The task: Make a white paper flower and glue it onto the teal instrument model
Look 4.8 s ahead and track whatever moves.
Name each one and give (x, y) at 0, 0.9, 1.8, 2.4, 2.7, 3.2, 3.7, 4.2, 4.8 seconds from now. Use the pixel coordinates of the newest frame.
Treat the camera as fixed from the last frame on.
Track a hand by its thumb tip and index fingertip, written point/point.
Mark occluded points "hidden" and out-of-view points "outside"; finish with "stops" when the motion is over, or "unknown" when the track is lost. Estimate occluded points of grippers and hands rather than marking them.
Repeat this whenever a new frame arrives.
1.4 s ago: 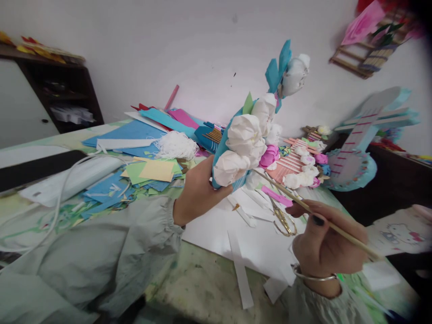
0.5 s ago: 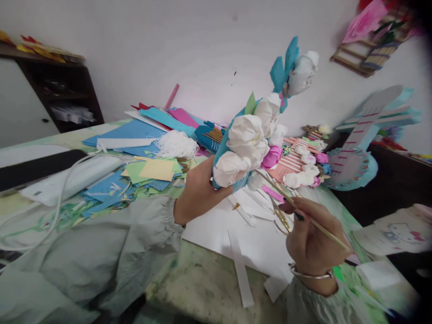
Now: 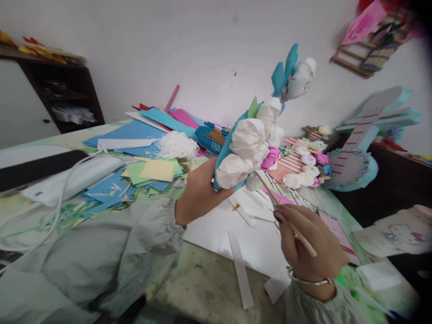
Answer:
teal paper instrument model with white flowers: (250, 147) (238, 155) (228, 164) (227, 168) (228, 169) (230, 171) (229, 170) (230, 175) (230, 177)
thin wooden stick: (283, 212) (327, 209) (312, 185) (308, 187) (307, 188) (309, 191) (320, 191) (311, 191) (306, 191)
left hand: (228, 182)/(226, 172) (220, 168)/(215, 157) (205, 161)/(201, 158) (205, 163)/(204, 159) unknown
right hand: (276, 217)/(278, 211) (338, 214)/(346, 213) (335, 187)/(324, 189) (331, 187)/(323, 189) (328, 187)/(320, 188) (329, 189)/(320, 190) (347, 191)/(339, 192) (342, 189)/(332, 192) (334, 189)/(327, 192)

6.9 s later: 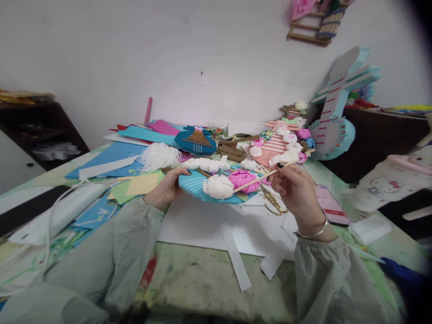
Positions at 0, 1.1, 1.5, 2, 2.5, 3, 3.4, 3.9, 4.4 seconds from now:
teal paper instrument model with white flowers: (215, 178) (215, 178) (215, 177) (214, 173) (205, 144) (203, 141) stops
thin wooden stick: (267, 176) (268, 176) (268, 176) (271, 175) (277, 168) (274, 164) stops
left hand: (190, 173)/(196, 169) (189, 172)/(195, 168) (189, 172)/(195, 167) (188, 170)/(192, 164) (191, 168)/(189, 158) stops
right hand: (278, 167)/(281, 176) (280, 165)/(282, 175) (280, 165)/(283, 176) (286, 164)/(290, 172) (303, 161)/(301, 165) (284, 162)/(281, 165) stops

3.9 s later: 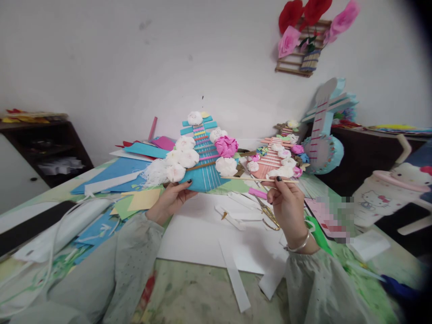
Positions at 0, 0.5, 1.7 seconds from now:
right hand: (277, 179)/(275, 182) (277, 179)/(276, 181) (289, 179)/(287, 183)

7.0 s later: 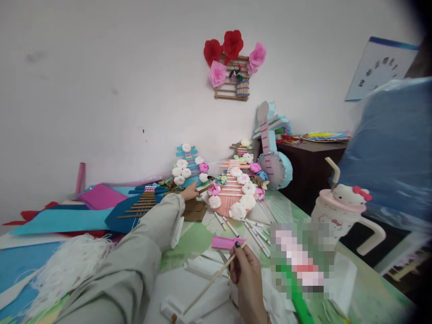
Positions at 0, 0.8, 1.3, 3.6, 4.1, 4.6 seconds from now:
thin wooden stick: (215, 278) (216, 276) (218, 275) hidden hidden (219, 267)
pink paper instrument model with flowers: (233, 191) (228, 189) (226, 188) (148, 159) stops
dark blue paper instrument model: (138, 207) (138, 207) (138, 207) (138, 207) (140, 210) (123, 207)

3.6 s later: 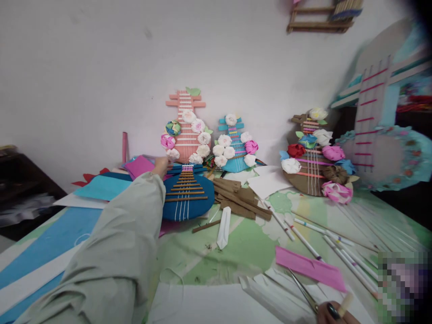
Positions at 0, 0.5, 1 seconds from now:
dark blue paper instrument model: (185, 193) (185, 199) (166, 211)
left hand: (174, 154)/(173, 154) (175, 159)/(175, 161) (153, 163)/(149, 161)

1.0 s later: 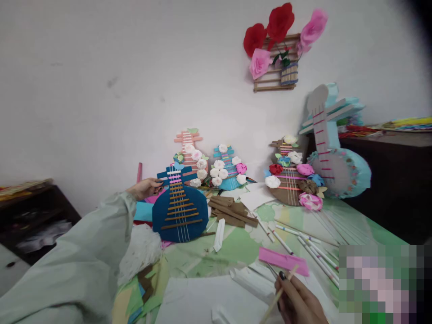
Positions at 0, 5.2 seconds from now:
dark blue paper instrument model: (180, 208) (227, 293)
left hand: (166, 186)/(163, 184) (191, 291)/(192, 263)
right hand: (279, 274)/(273, 289) (251, 271)/(247, 266)

